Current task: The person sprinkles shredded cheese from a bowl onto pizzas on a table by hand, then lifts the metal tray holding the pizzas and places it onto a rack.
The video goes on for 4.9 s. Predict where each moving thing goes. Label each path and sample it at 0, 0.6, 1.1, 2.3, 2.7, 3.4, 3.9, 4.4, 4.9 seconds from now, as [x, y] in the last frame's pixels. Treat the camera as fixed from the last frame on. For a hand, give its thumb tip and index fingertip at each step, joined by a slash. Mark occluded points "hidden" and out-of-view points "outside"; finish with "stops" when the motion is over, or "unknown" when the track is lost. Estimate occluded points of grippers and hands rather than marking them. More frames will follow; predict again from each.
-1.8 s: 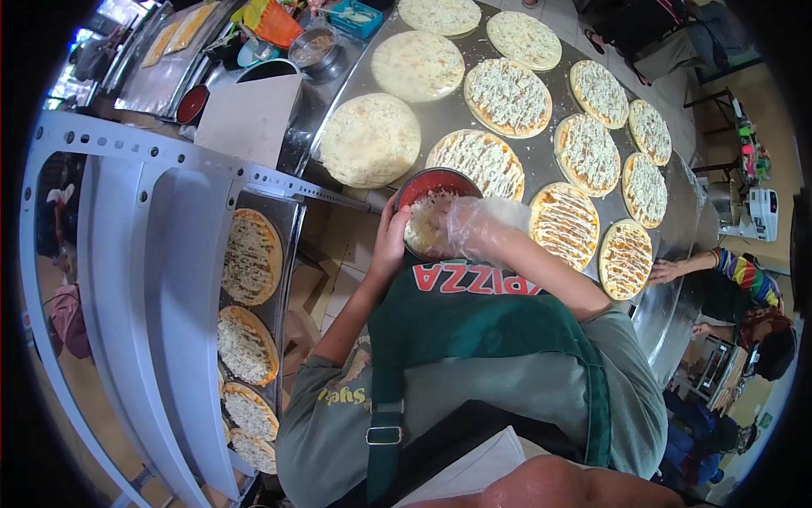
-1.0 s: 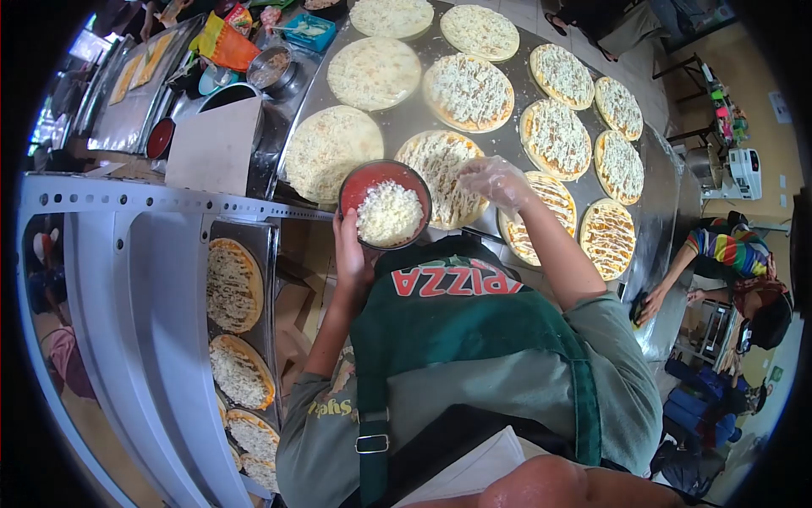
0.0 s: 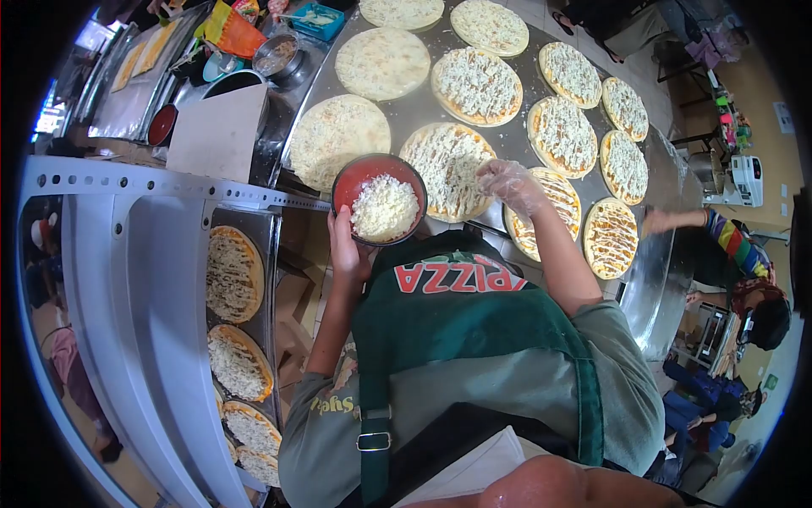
red bowl of shredded cheese: [379, 199] [357, 205] [332, 215] [402, 206] [447, 220] [520, 259] [483, 244] [439, 216] [444, 205]
left hand: [343, 209]/[349, 198] [320, 219]/[329, 208] [298, 236]/[307, 221] [373, 211]/[367, 190] [417, 220]/[411, 201] [497, 259]/[499, 247] [457, 247]/[464, 239] [403, 215]/[421, 205] [409, 199]/[425, 194]
right hand: [483, 185]/[481, 180] [468, 204]/[468, 202] [439, 202]/[432, 197] [385, 251]/[383, 234] [447, 264]/[451, 228] [533, 283]/[524, 263] [556, 212]/[544, 204] [560, 196]/[558, 193] [571, 206]/[574, 207]

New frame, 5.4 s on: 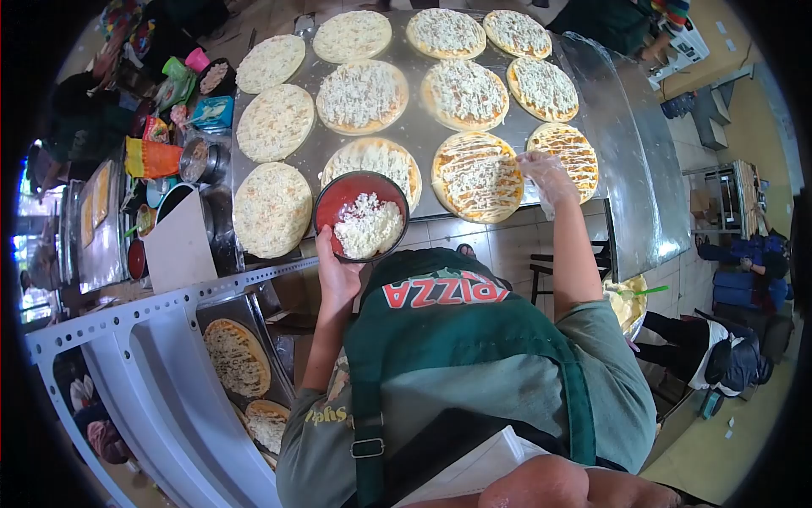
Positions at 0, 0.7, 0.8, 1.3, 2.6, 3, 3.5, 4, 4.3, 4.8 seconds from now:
red bowl of shredded cheese: [362, 216] [358, 221] [362, 219] [402, 203] [415, 196] [378, 197] [367, 207] [373, 205] [380, 205] [393, 207]
left hand: [324, 227]/[343, 215] [322, 233]/[337, 221] [327, 231]/[338, 221] [373, 221]/[360, 194] [376, 196]/[384, 192] [343, 207]/[348, 202] [332, 220]/[339, 213] [336, 219]/[344, 212] unknown
right hand: [518, 163]/[521, 163] [493, 136]/[493, 136] [484, 135]/[481, 133] [384, 243]/[385, 228] [487, 164]/[483, 155] [471, 158]/[469, 151] [464, 139]/[460, 137] [488, 133]/[488, 129] [506, 144]/[508, 139] [497, 158]/[495, 153]

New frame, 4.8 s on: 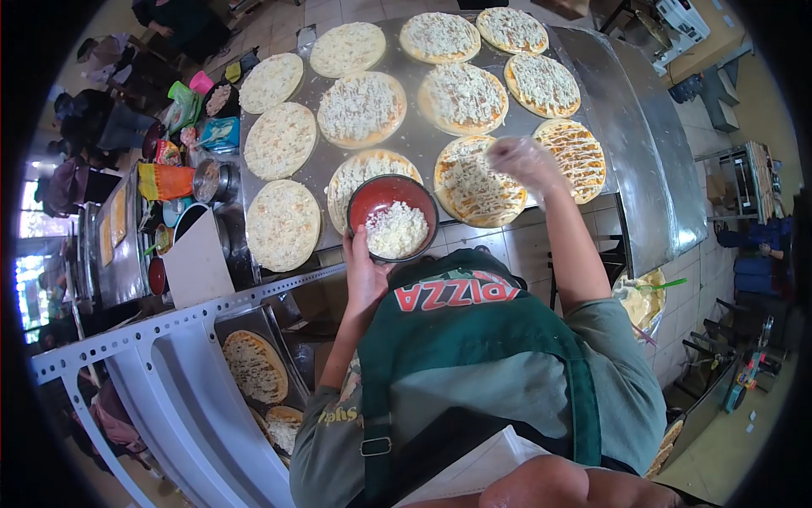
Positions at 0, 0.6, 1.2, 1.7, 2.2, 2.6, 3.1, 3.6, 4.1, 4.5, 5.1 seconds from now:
red bowl of shredded cheese: [393, 218] [409, 230] [427, 230] [442, 248] [449, 260] [475, 254] [490, 252] [491, 253] [487, 254] [482, 255] [478, 255]
left hand: [358, 228]/[360, 219] [378, 235]/[372, 219] [398, 231]/[401, 219] [411, 245]/[413, 233] [422, 259]/[425, 256] [450, 247]/[461, 248] [467, 244]/[475, 246] [469, 244]/[476, 246] [463, 246]/[473, 247] [458, 248]/[462, 247] [452, 251]/[459, 250]
right hand: [494, 162]/[493, 157] [411, 257]/[418, 242] [428, 217]/[425, 206] [481, 215]/[475, 199] [481, 199]/[476, 190] [488, 207]/[488, 205] [517, 194]/[518, 192] [523, 207]/[526, 204] [492, 213]/[495, 213] [470, 196]/[471, 194] [449, 159]/[450, 154]

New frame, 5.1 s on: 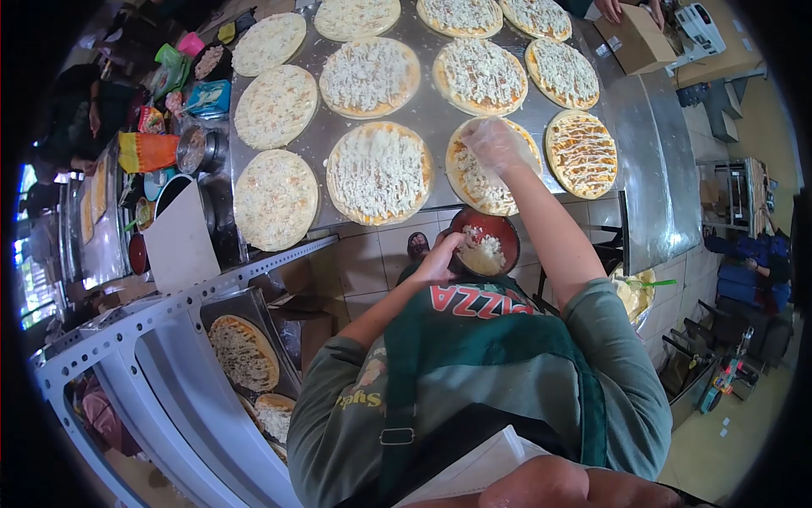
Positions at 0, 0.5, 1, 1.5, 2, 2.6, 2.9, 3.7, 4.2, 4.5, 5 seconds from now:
red bowl of shredded cheese: [485, 243] [496, 260] [553, 225] [599, 177] [580, 153] [509, 133] [509, 138] [523, 136] [524, 138] [526, 144] [559, 145]
left hand: [459, 237]/[465, 235] [482, 246]/[481, 240] [540, 218]/[532, 194] [589, 164]/[570, 148] [568, 139]/[549, 138] [486, 139]/[484, 132] [484, 142]/[483, 135] [498, 135]/[498, 131] [499, 138]/[498, 134] [503, 144]/[500, 139] [547, 144]/[522, 129]
right hand: [465, 139]/[465, 134] [506, 239]/[506, 240] [545, 230]/[550, 211] [585, 198]/[578, 171] [614, 146]/[605, 139] [585, 151]/[578, 147] [606, 143]/[600, 135] [617, 147]/[614, 140] [615, 139]/[615, 139] [606, 126]/[602, 124] [590, 141]/[580, 132]

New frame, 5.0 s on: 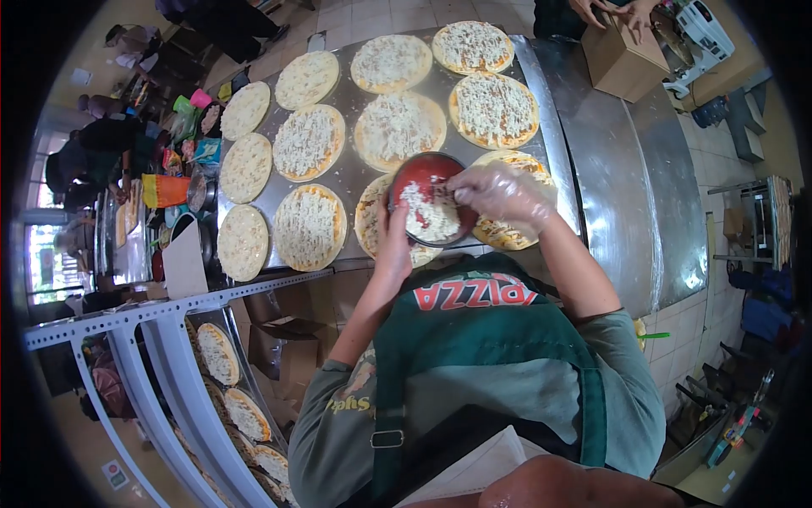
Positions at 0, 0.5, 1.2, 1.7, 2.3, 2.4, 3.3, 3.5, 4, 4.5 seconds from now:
red bowl of shredded cheese: [433, 199] [450, 205] [461, 202] [375, 205] [368, 213] [369, 212] [375, 218] [381, 216] [395, 208] [402, 207]
left hand: [403, 203]/[396, 187] [427, 209]/[413, 190] [433, 198]/[427, 191] [339, 220]/[355, 207] [331, 232]/[349, 216] [332, 231]/[348, 214] [338, 238]/[353, 221] [342, 235]/[355, 217] [356, 223]/[372, 209] [366, 220]/[377, 210]
right hand: [462, 192]/[459, 182] [449, 240]/[454, 213] [493, 178]/[484, 174] [484, 191]/[474, 186] [490, 173]/[484, 168] [493, 173]/[486, 168] [506, 153]/[503, 152] [515, 152]/[513, 152] [527, 165]/[525, 161] [546, 172]/[547, 168]

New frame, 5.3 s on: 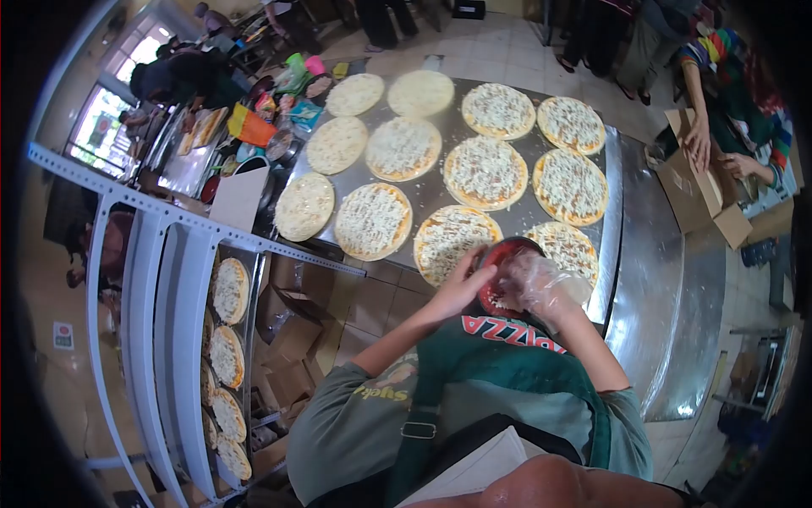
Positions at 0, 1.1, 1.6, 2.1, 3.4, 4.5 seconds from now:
red bowl of shredded cheese: [510, 276] [469, 255] [453, 249] [428, 240] [437, 239] [437, 235]
left hand: [493, 267]/[487, 246] [448, 235]/[456, 229] [427, 228]/[435, 226] [397, 220]/[412, 226] [406, 217]/[424, 225] [405, 213]/[424, 220]
right hand: [506, 287]/[509, 267] [449, 269]/[454, 251] [501, 270]/[505, 256] [549, 272]/[552, 269] [584, 303]/[591, 301] [550, 293]/[552, 297]

